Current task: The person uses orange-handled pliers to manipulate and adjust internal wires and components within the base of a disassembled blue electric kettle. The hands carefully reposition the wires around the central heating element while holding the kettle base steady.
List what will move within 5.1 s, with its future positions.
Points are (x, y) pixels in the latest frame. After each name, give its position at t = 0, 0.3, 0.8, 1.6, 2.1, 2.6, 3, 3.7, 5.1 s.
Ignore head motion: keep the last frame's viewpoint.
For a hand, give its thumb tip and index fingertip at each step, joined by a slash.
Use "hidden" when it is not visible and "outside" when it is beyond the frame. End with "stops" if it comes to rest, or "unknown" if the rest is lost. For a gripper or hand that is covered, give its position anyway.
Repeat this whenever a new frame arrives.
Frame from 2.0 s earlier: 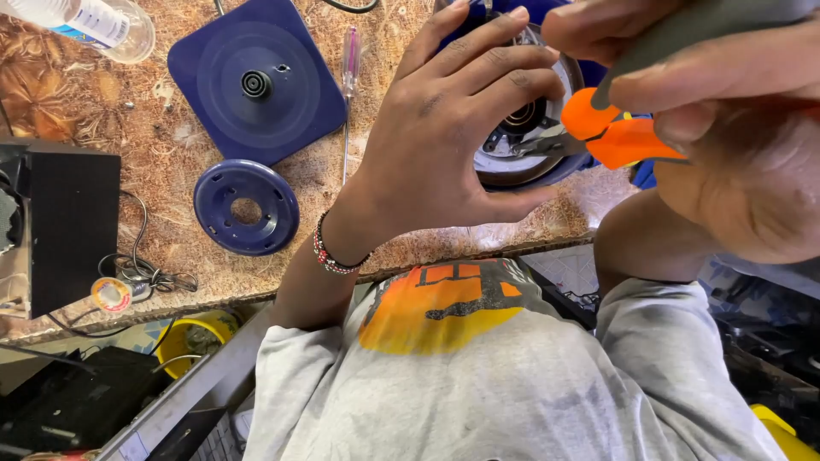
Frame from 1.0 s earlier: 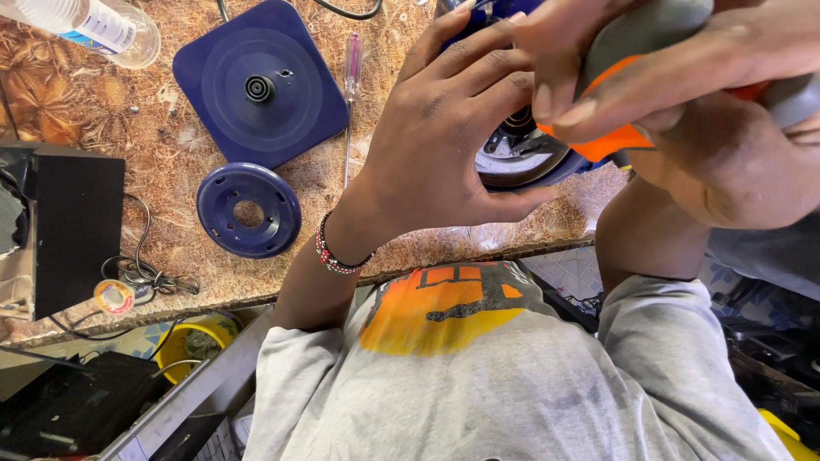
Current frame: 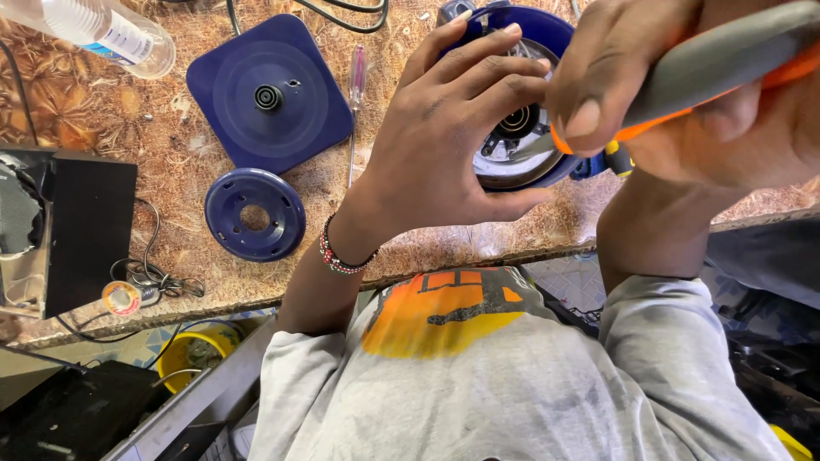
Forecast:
orange and grey needle-nose pliers: (628, 122) (607, 144) (592, 133) (585, 116) (582, 130) (582, 136) (583, 128) (700, 195) (536, 203)
blue electric kettle body: (519, 100) (516, 98) (516, 100) (517, 100) (508, 102) (517, 97) (519, 97) (518, 97) (529, 81)
left hand: (556, 186)/(552, 92) (557, 186)/(552, 88) (558, 178)/(564, 72) (561, 181)/(545, 97) (559, 188)/(548, 72) (560, 183)/(553, 65) (565, 181)/(553, 69) (557, 192)/(554, 103) (528, 184)/(518, 140)
right hand: outside/(637, 145) (770, 180)/(589, 155) (742, 135)/(577, 138) (724, 40)/(613, 156) (617, 160)/(508, 93) (716, 136)/(639, 136) (760, 84)/(585, 137) (765, 197)/(745, 228) (535, 180)/(524, 152)

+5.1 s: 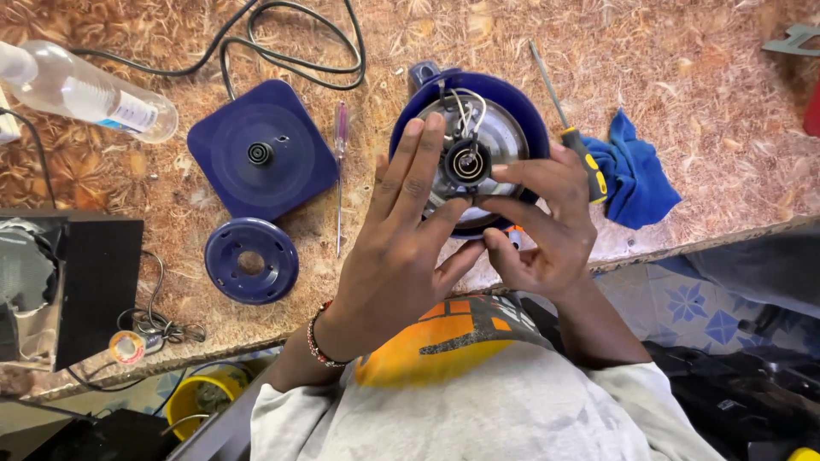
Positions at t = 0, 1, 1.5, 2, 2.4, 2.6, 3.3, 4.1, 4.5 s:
orange and grey needle-nose pliers: (515, 236) (515, 236) (515, 236) (515, 236) (515, 236) (515, 236) (515, 236) (617, 208) (533, 290)
left hand: (486, 233)/(472, 196) (479, 235)/(472, 198) (480, 235)/(470, 200) (482, 234)/(473, 196) (478, 236)/(467, 197) (477, 235)/(467, 197) (417, 276)/(396, 272) (480, 315)/(485, 305) (496, 338)/(489, 330)
right hand: (491, 230)/(481, 204) (479, 244)/(493, 196) (483, 241)/(491, 202) (484, 236)/(492, 197) (487, 232)/(495, 195) (485, 231)/(495, 193) (616, 198)/(627, 200) (609, 224)/(588, 185) (561, 316)/(514, 255)

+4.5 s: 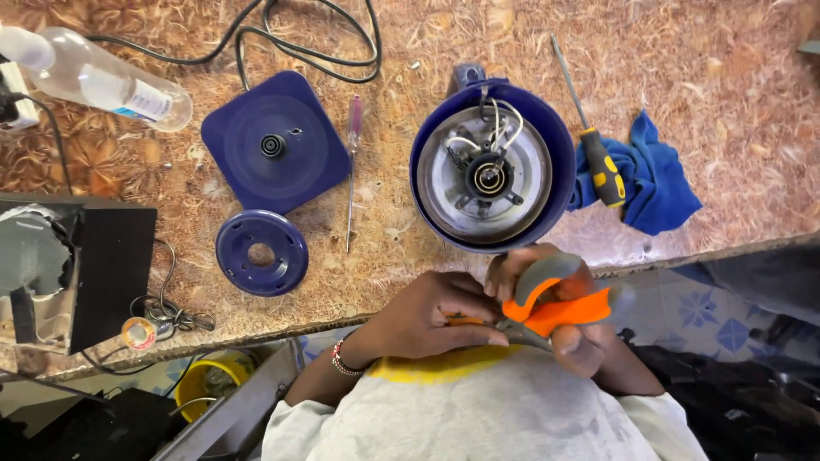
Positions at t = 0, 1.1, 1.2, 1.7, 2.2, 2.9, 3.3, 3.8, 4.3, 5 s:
orange and grey needle-nose pliers: (545, 305) (671, 238) (616, 248) (518, 231) (511, 222) (524, 236) (532, 230) (545, 235) (536, 249) (586, 249)
left hand: (504, 348)/(497, 338) (439, 302)/(433, 302) (468, 279)/(448, 252) (504, 256)/(478, 199) (503, 257)/(478, 199) (501, 252)/(480, 197) (504, 250)/(484, 197) (504, 249)/(493, 197) (504, 247)/(489, 195) (507, 243)/(486, 197)
right hand: (574, 332)/(526, 265) outside/(713, 249) (786, 283)/(634, 243) (609, 206)/(532, 202) (589, 180)/(520, 212) (622, 264)/(547, 250) (642, 247)/(541, 236) (613, 204)/(592, 235) (624, 187)/(545, 213) (624, 179)/(545, 219)

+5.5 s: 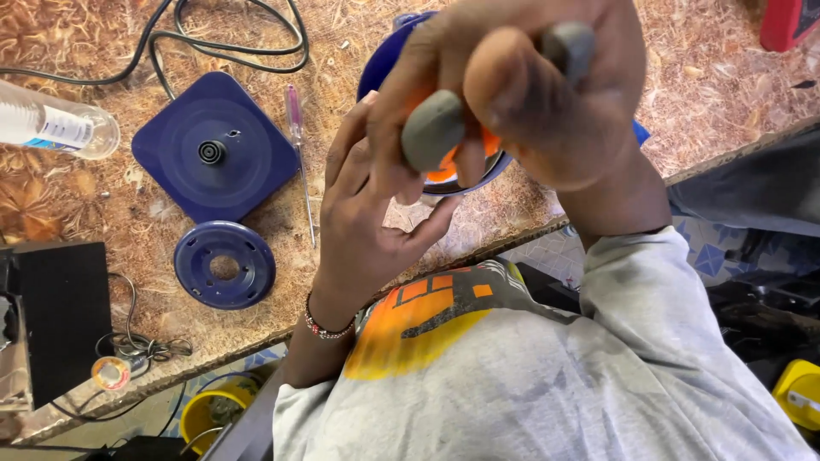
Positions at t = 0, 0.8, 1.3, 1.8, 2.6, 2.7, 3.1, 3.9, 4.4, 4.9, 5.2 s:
orange and grey needle-nose pliers: (461, 143) (481, 140) (482, 138) (516, 148) (448, 191) (442, 194) (418, 314) (469, 181) (448, 182) (492, 202) (446, 209)
blue electric kettle body: (410, 96) (430, 103) (438, 96) (410, 132) (415, 151) (414, 150) (409, 143) (417, 146) (418, 146) (411, 147) (420, 146)
left hand: (454, 190)/(422, 148) (456, 188)/(426, 137) (453, 185)/(434, 140) (433, 208)/(418, 172) (437, 224)/(414, 183) (434, 222)/(412, 185) (428, 221)/(413, 186) (442, 222)/(416, 177) (440, 217)/(416, 177) (442, 220)/(423, 185) (442, 217)/(424, 182)
right hand: (483, 74)/(475, 156) (514, 72)/(493, 149) (499, 163)/(513, 171) (629, 104)/(563, 148) (505, 161)/(485, 207) (477, 175)/(526, 191) (477, 324)/(504, 290) (540, 134)/(496, 201) (478, 136)/(489, 201) (493, 222)/(532, 219) (510, 189)/(464, 224)

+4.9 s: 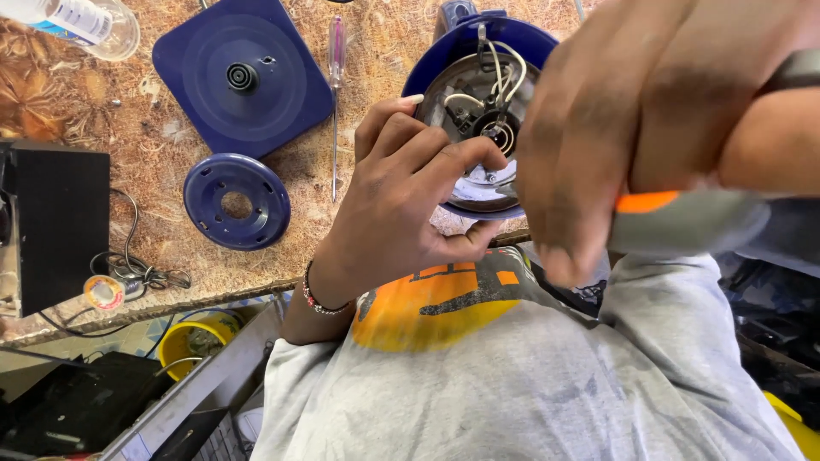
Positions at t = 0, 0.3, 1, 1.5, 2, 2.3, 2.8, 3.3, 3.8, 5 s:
orange and grey needle-nose pliers: (647, 207) (570, 201) (577, 186) (608, 264) (601, 196) (591, 183) (597, 178) (574, 161) (643, 204) (633, 273)
right hand: (690, 238)/(669, 233) (715, 200)/(565, 220) (669, 147)/(589, 199) unknown

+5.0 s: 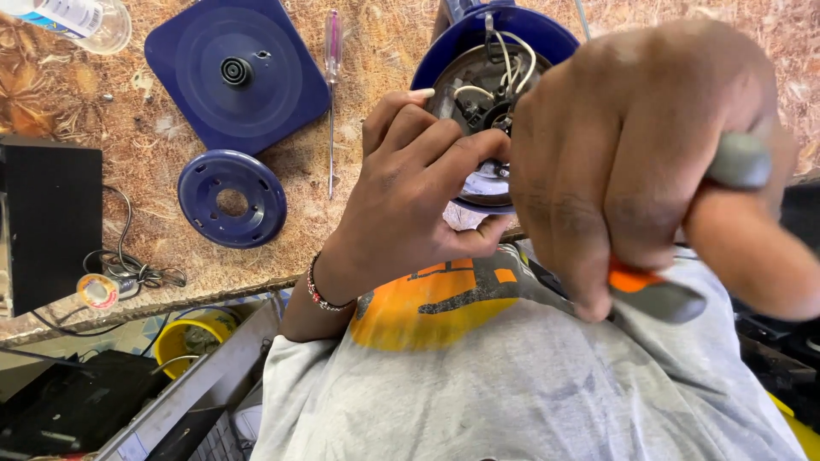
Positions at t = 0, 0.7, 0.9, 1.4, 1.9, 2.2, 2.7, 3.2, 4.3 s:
orange and grey needle-nose pliers: (634, 275) (576, 187) (576, 187) (584, 275) (576, 180) (572, 171) (591, 161) (567, 177) (587, 150)
right hand: (786, 289)/(658, 257) (707, 188)/(574, 216) (716, 165)/(580, 218) (689, 248)/(611, 258) (690, 161)/(670, 195) (688, 140)/(656, 185) (691, 119)/(606, 173) (730, 148)/(588, 201) (779, 90)/(618, 168)

